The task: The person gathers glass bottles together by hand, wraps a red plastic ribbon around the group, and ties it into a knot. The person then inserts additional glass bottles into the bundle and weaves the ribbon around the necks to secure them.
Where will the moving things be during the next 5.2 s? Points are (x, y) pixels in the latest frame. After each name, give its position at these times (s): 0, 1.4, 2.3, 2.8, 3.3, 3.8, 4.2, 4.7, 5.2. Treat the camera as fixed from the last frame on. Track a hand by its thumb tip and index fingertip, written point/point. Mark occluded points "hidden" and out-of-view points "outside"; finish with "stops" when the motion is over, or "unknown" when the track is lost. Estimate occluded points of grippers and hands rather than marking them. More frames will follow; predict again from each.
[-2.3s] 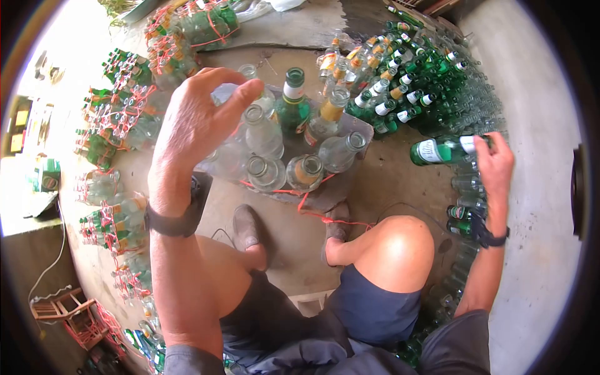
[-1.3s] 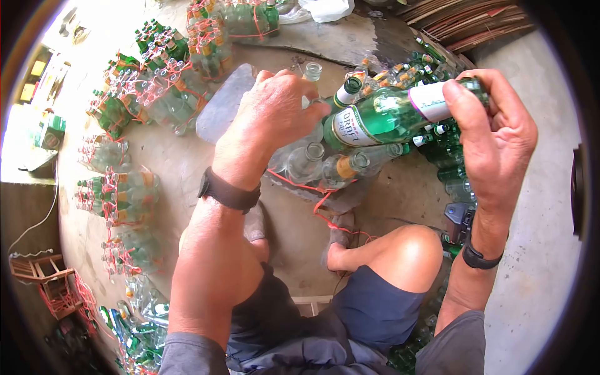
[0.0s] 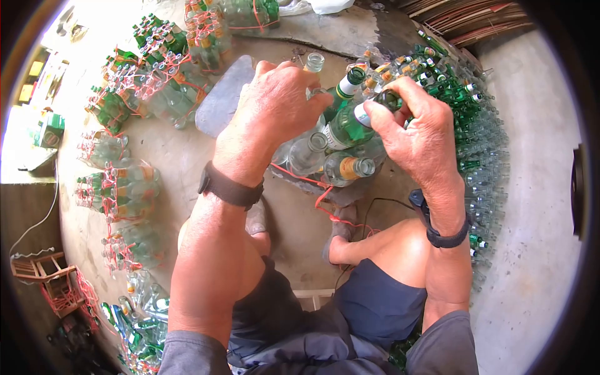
green glass bottle with white label: (354, 124) (343, 131) (343, 128) (350, 131) stops
left hand: (321, 98)/(312, 86) (325, 97)/(313, 85) (325, 96)/(313, 85) (323, 96)/(313, 83) (301, 72)/(300, 65) (370, 125)/(377, 106) (363, 131)/(366, 108) (366, 132)/(368, 108) (373, 141)/(379, 113)
right hand: (372, 106)/(386, 98) (354, 123)/(365, 113) (342, 143)/(358, 96) (339, 137)/(362, 92) (425, 119)/(423, 105) (454, 167)/(456, 146) (462, 197)/(462, 182) (336, 230)/(335, 217) (318, 231)/(319, 225)

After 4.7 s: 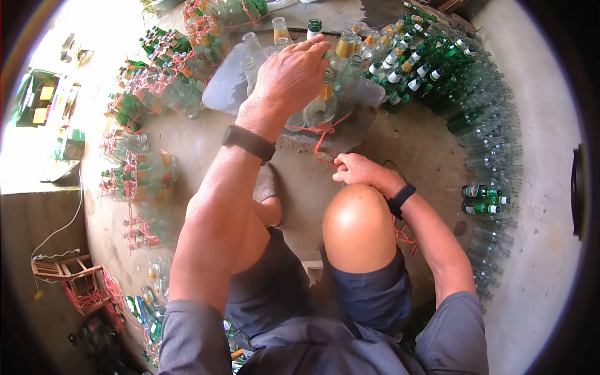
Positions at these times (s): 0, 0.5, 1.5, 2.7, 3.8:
red plastic ribbon: (321, 141) (325, 148) (345, 121) (327, 85) (361, 122)
left hand: (323, 58)/(325, 43) (315, 51)/(318, 33) (321, 110)/(312, 65) (335, 92)/(321, 79) (334, 93)/(320, 76)
right hand: (335, 177)/(335, 167) (322, 185)/(324, 182) (361, 118)/(366, 126) (325, 68)/(334, 66) (342, 72)/(352, 75)

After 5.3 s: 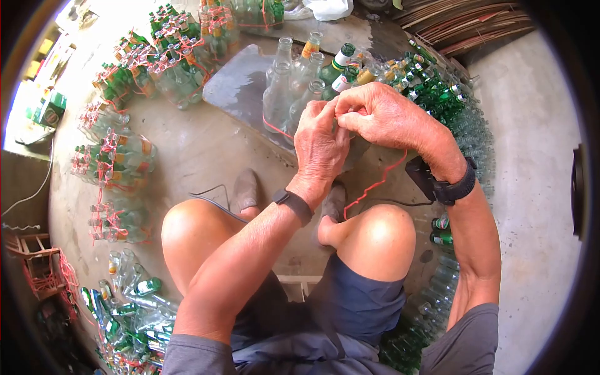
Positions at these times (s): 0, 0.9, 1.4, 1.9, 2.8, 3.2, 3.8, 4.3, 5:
red plastic ribbon: (384, 176) (388, 106) (366, 81) (315, 59) (301, 67) (285, 74) (275, 83) (281, 91) (301, 100)
left hand: (345, 120)/(343, 98) (329, 103)/(343, 109) (316, 101)/(332, 107) (309, 97)/(328, 102) (308, 96)/(328, 102) (304, 98)/(327, 108) (298, 96)/(325, 111) (303, 93)/(325, 106) (337, 112)/(339, 104)
right hand: (347, 118)/(342, 117) (453, 117)/(459, 125) (440, 66)/(446, 76) (363, 16)/(363, 21) (296, 12)/(299, 14) (274, 28)/(285, 28) (305, 35)/(320, 32) (329, 43)/(347, 51) (359, 51)/(358, 64)

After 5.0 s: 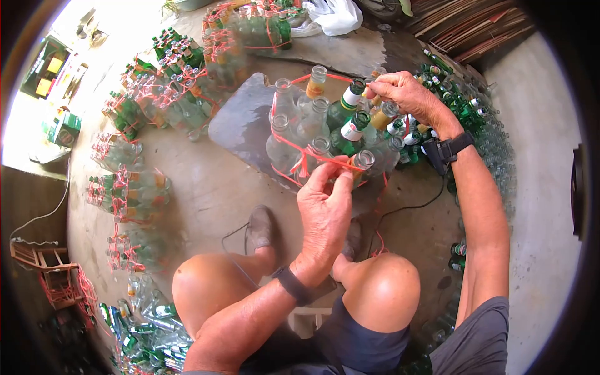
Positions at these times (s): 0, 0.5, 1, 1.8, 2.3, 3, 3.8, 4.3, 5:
left hand: (345, 170)/(348, 159) (360, 180)/(347, 156) (364, 172)/(348, 150) (361, 172)/(349, 150) (361, 172)/(348, 151) (362, 170)/(354, 151) (366, 168)/(352, 151) (365, 169)/(354, 152) (366, 174)/(354, 154)
right hand: (370, 84)/(371, 99) (396, 116)/(391, 115) (395, 160)/(391, 128) (389, 157)/(399, 129) (388, 154)/(399, 133) (389, 155)/(400, 148) (389, 166)/(396, 169) (386, 184)/(386, 185) (359, 193)/(366, 193)

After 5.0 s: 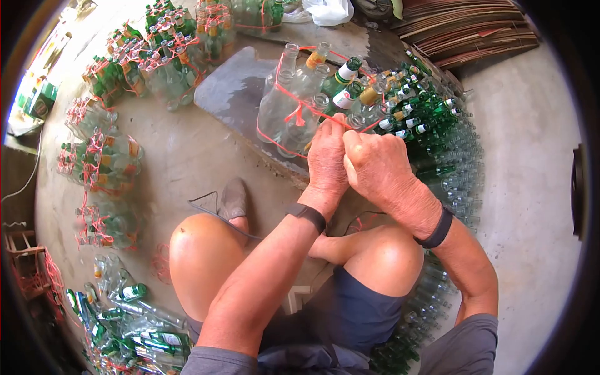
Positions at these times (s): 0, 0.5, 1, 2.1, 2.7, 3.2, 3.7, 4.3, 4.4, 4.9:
right hand: (351, 152)/(358, 151) (349, 122)/(357, 118) (354, 115)/(350, 113) (349, 117)/(349, 114) (349, 113)/(349, 108) (353, 109)/(357, 103) (367, 115)/(367, 115) (370, 144)/(371, 146) (366, 148)/(368, 150) (359, 147)/(361, 150)

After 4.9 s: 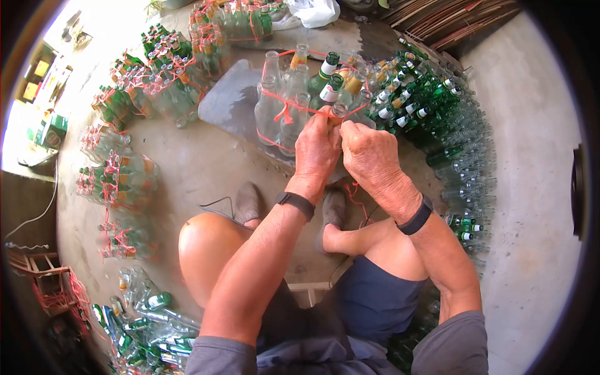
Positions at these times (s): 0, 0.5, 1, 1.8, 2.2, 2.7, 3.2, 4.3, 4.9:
red plastic ribbon: (294, 105) (296, 107) (302, 110) (300, 107) (297, 106) (296, 105) (301, 108) (307, 109) (308, 109)
left hand: (338, 126)/(329, 108) (327, 126)/(320, 126) (327, 127)/(327, 139) (309, 116)/(298, 130) (307, 115)/(298, 130) (306, 116)/(301, 129) (309, 117)/(306, 131) (323, 116)/(321, 125) (322, 115)/(322, 121)
right hand: (346, 134)/(349, 137) (338, 149)/(345, 150) (331, 184)/(336, 182) (333, 106)/(329, 112) (328, 110)/(322, 118) (326, 111)/(330, 108) (336, 88)/(338, 86) (347, 87)/(354, 81) (348, 79)/(349, 75)

